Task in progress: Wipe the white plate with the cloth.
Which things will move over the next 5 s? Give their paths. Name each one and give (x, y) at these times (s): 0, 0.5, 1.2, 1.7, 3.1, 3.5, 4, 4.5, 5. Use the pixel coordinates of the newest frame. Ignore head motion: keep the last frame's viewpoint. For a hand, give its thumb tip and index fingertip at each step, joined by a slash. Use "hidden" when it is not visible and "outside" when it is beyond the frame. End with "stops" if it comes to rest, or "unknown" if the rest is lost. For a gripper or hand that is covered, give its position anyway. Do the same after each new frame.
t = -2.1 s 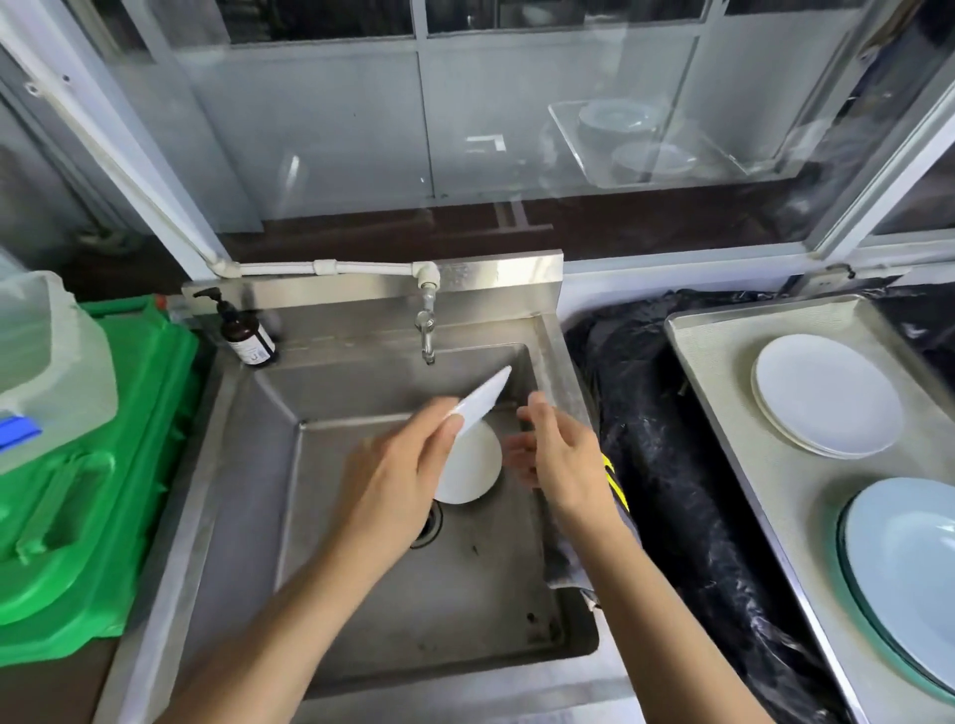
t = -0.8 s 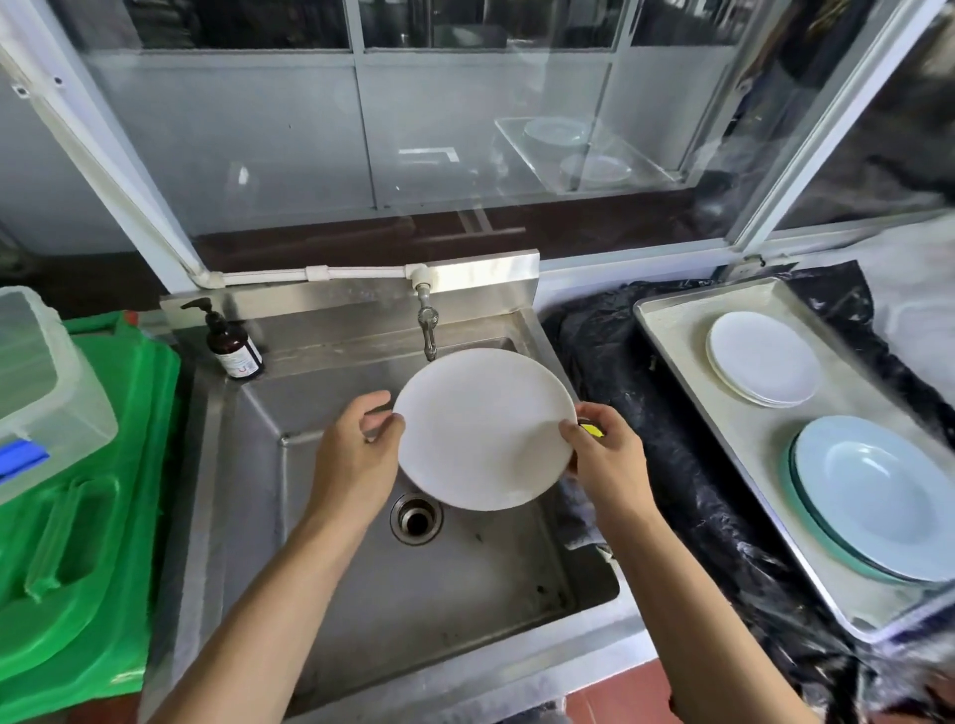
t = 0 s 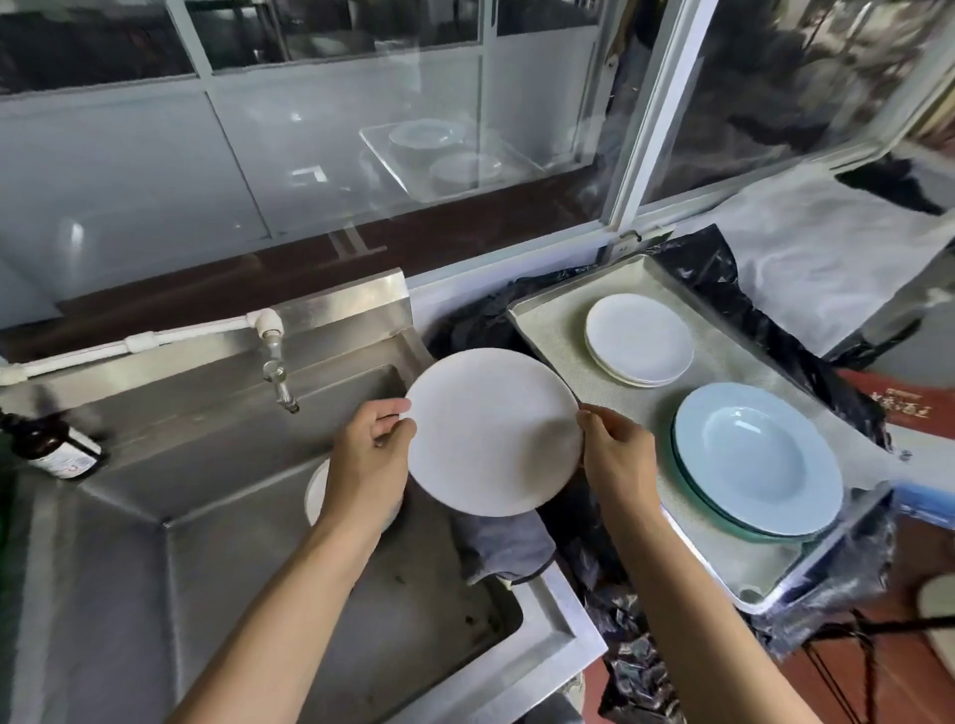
white plate: (492, 431) (607, 391) (634, 354) (629, 350) (639, 335) stops
left hand: (412, 421)/(420, 403) (566, 360)/(569, 346) (606, 330)/(613, 316) (612, 332)/(615, 317) (555, 378)/(567, 358) (434, 439)/(451, 412) (280, 535)/(293, 510) (293, 554)/(300, 532) (314, 538)/(314, 513)
right hand: (587, 413)/(570, 416) (708, 369)/(682, 357) (710, 337)/(702, 346) (699, 333)/(697, 345) (608, 355)/(594, 342) (506, 402)/(490, 390) (375, 502)/(358, 488) (370, 506)/(357, 497) (395, 487)/(391, 471)

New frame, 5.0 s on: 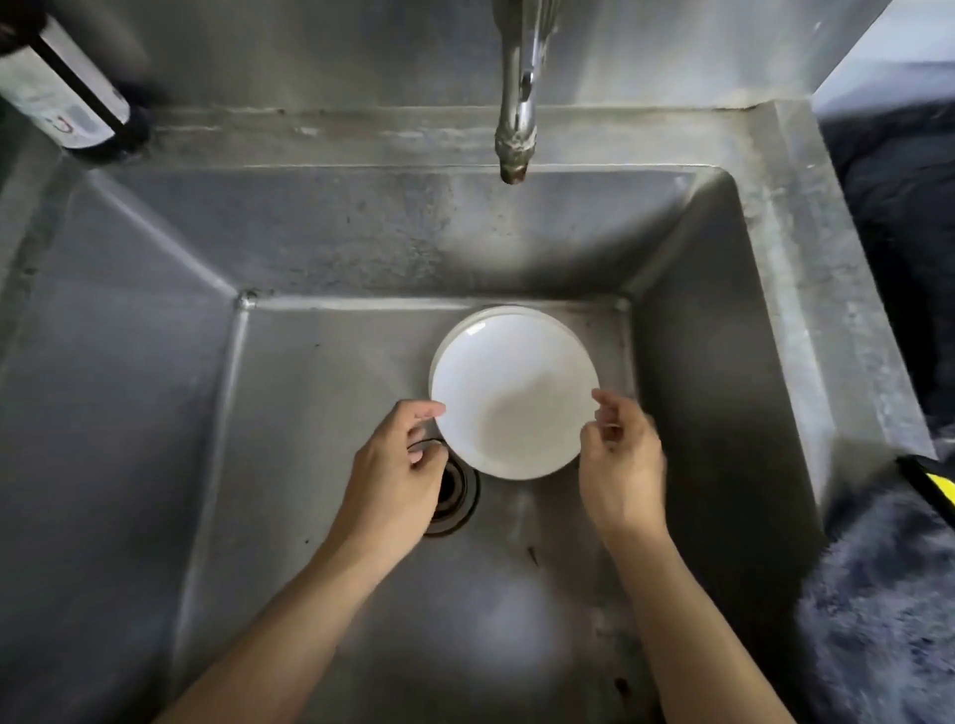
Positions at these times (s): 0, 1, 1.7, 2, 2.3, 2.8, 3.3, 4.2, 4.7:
white plate: (515, 394) (488, 411) (363, 613) (363, 633) (335, 645) (342, 633) outside hidden hidden
left hand: (431, 445)/(447, 405) (405, 442)/(403, 387) (240, 600)/(245, 545) (235, 614)/(233, 552) (165, 624)/(201, 616) (81, 598)/(169, 541) (155, 599)/(270, 532) unknown
right hand: (597, 424)/(597, 389) (582, 407)/(589, 400) (512, 599)/(493, 602) (522, 641)/(506, 641) (504, 714)/(502, 675) outside/(565, 722) outside/(933, 628) unknown

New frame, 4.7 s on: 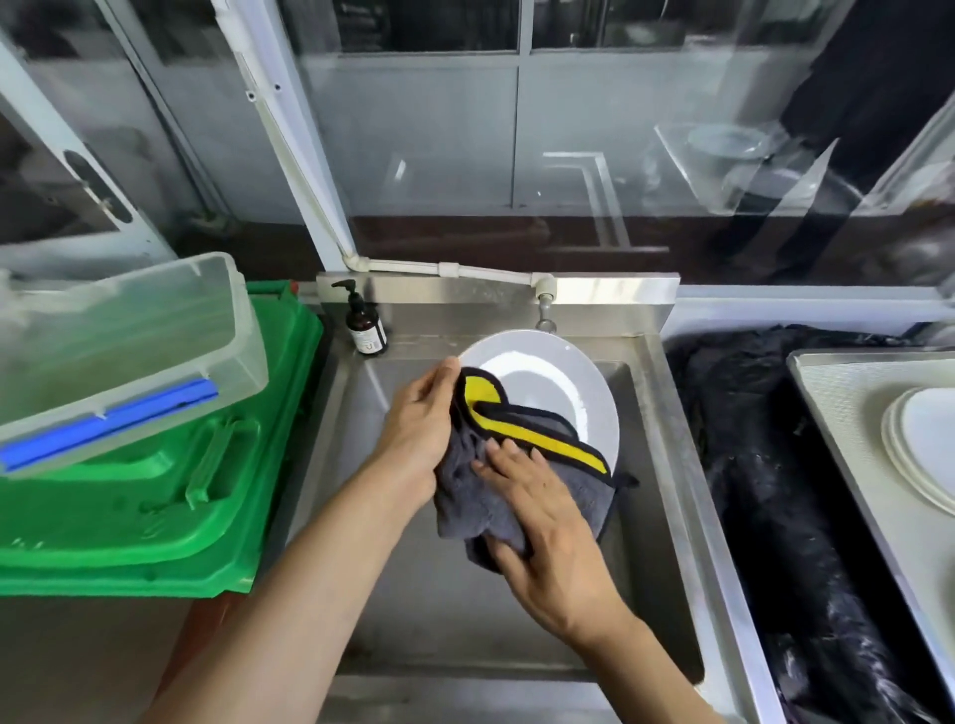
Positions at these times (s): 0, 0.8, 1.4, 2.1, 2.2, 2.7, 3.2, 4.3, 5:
white plate: (537, 411) (507, 399) (525, 397) (515, 401) (520, 431) (519, 418) (494, 396) (514, 391) (493, 370)
gray and yellow cloth: (519, 470) (518, 474) (516, 419) (505, 454) (523, 418) (518, 425) (570, 436) (510, 410) (535, 437)
left hand: (452, 359)/(463, 373) (416, 342)/(426, 339) (432, 344)/(451, 348) (433, 353)/(457, 362) (444, 363)/(468, 375) (431, 348)/(461, 357) (396, 319)/(431, 337) (415, 328)/(438, 341) (409, 322)/(430, 338)
right hand: (489, 522)/(480, 456) (484, 526)/(470, 470) (457, 447)/(465, 376) (465, 480)/(463, 413) (483, 427)/(491, 366) (480, 422)/(472, 365) (564, 455)/(581, 393) (450, 455)/(452, 385) (522, 471)/(511, 427)

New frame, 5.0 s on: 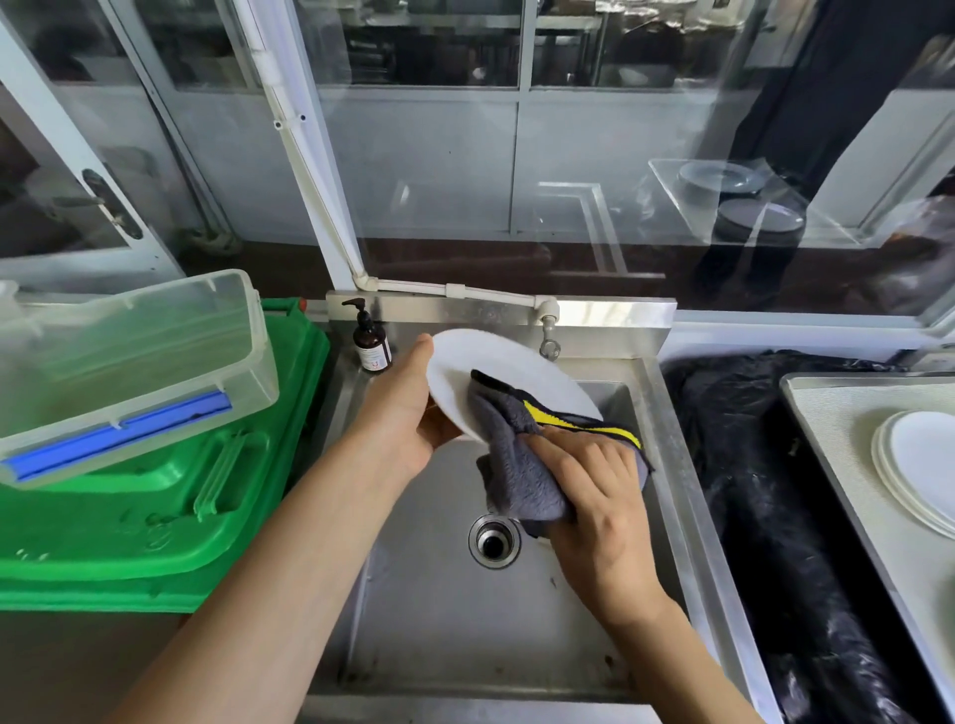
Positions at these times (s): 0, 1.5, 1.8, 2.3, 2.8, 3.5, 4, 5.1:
white plate: (507, 385) (530, 462) (535, 403) (525, 409) (534, 418) (544, 416) (540, 430) (535, 384)
gray and yellow cloth: (545, 451) (559, 411) (518, 445) (593, 451) (547, 420) (531, 435) (539, 423) (539, 430)
left hand: (428, 338)/(447, 354) (500, 391)/(516, 389) (469, 362)/(499, 383) (458, 351)/(478, 355) (470, 353)/(476, 354) (468, 372)/(491, 372) (483, 384)/(502, 388) (458, 330)/(474, 344)
right hand: (536, 482)/(527, 438) (516, 410)/(525, 349) (472, 498)/(476, 427) (580, 467)/(618, 414) (501, 465)/(524, 388) (493, 471)/(514, 396) (502, 434)/(528, 368) (503, 483)/(523, 416)

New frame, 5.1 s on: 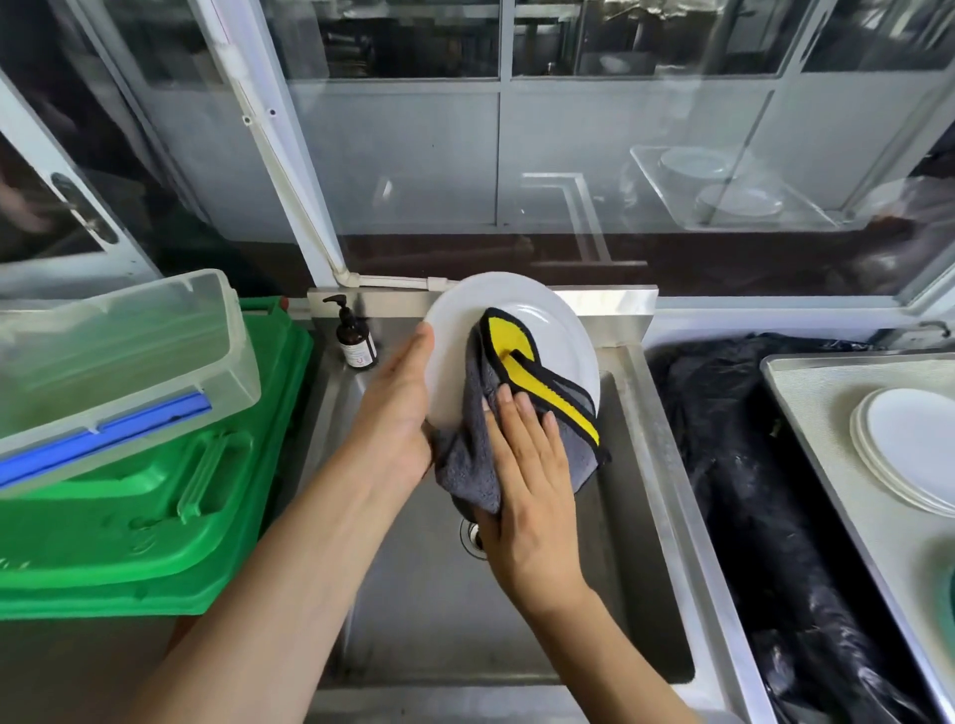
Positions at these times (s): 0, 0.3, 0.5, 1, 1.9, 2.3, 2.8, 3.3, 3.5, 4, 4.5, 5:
white plate: (510, 373) (505, 385) (516, 395) (502, 424) (537, 468) (581, 464) (573, 490) (580, 485) (594, 491) (715, 485) (917, 493) outside
gray and yellow cloth: (510, 418) (580, 429) (606, 422) (601, 422) (697, 565) (704, 572) (698, 605) stops
left hand: (431, 322)/(449, 336) (426, 333)/(450, 329) (430, 336)/(459, 340) (435, 346)/(447, 349) (503, 397)/(504, 395) (570, 415)/(577, 432) (622, 545)/(629, 527) (522, 467)/(513, 426) (526, 455)/(523, 423) (662, 441)/(661, 410) (869, 452)/(859, 429) (938, 429)/(927, 419)
right hand: (481, 473)/(497, 405) (567, 436)/(610, 389) (617, 393)/(612, 378) (594, 361)/(582, 374) (670, 568)/(704, 542) (671, 545)/(685, 532) (653, 490)/(641, 498) (671, 499)/(657, 496) (695, 505)/(677, 506) (848, 519)/(821, 500) outside outside

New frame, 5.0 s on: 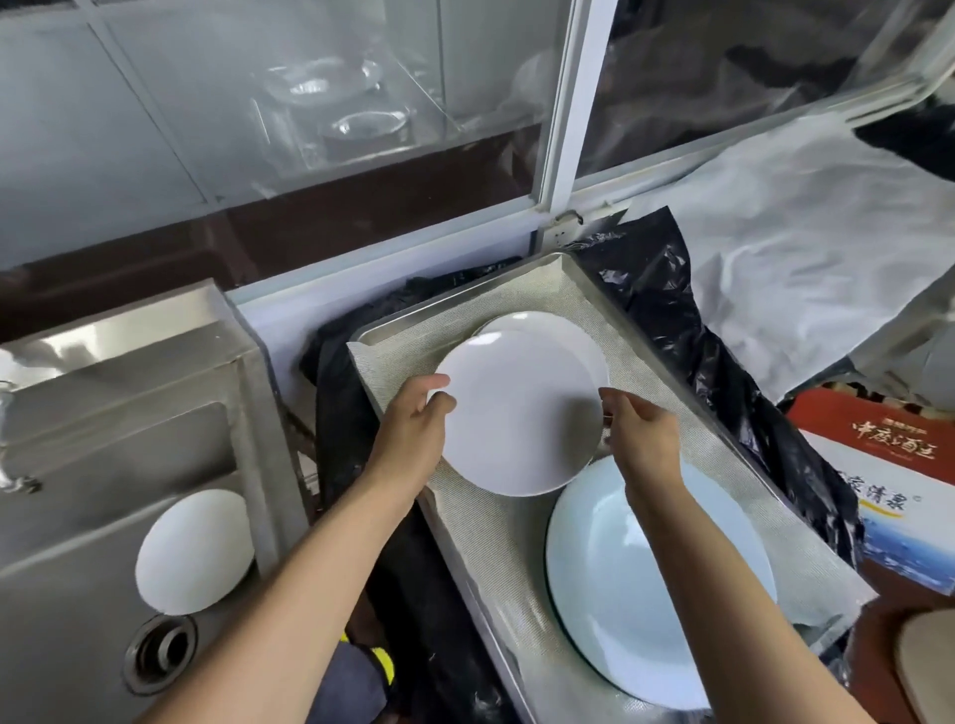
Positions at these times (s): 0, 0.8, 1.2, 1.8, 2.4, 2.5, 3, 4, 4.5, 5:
white plate: (518, 412) (538, 374) (537, 374) (537, 374) (537, 374) (537, 374) hidden hidden hidden hidden
white plate: (194, 551) (194, 551) (194, 551) (194, 551) (194, 551) (194, 551) (194, 551) (192, 553) (162, 574) (89, 694)
left hand: (451, 400)/(460, 380) (495, 374)/(495, 359) (480, 398)/(498, 374) (323, 506)/(343, 474) outside outside outside (133, 592)/(140, 566) (104, 619)/(100, 587) outside/(6, 719)
right hand: (610, 399)/(591, 399) (611, 368)/(605, 384) (579, 378)/(569, 360) (421, 456)/(406, 439) (113, 609)/(99, 592) (67, 638)/(55, 616) (95, 631)/(77, 619) (257, 536)/(256, 525) (236, 550)/(234, 540) (166, 642)/(172, 626)

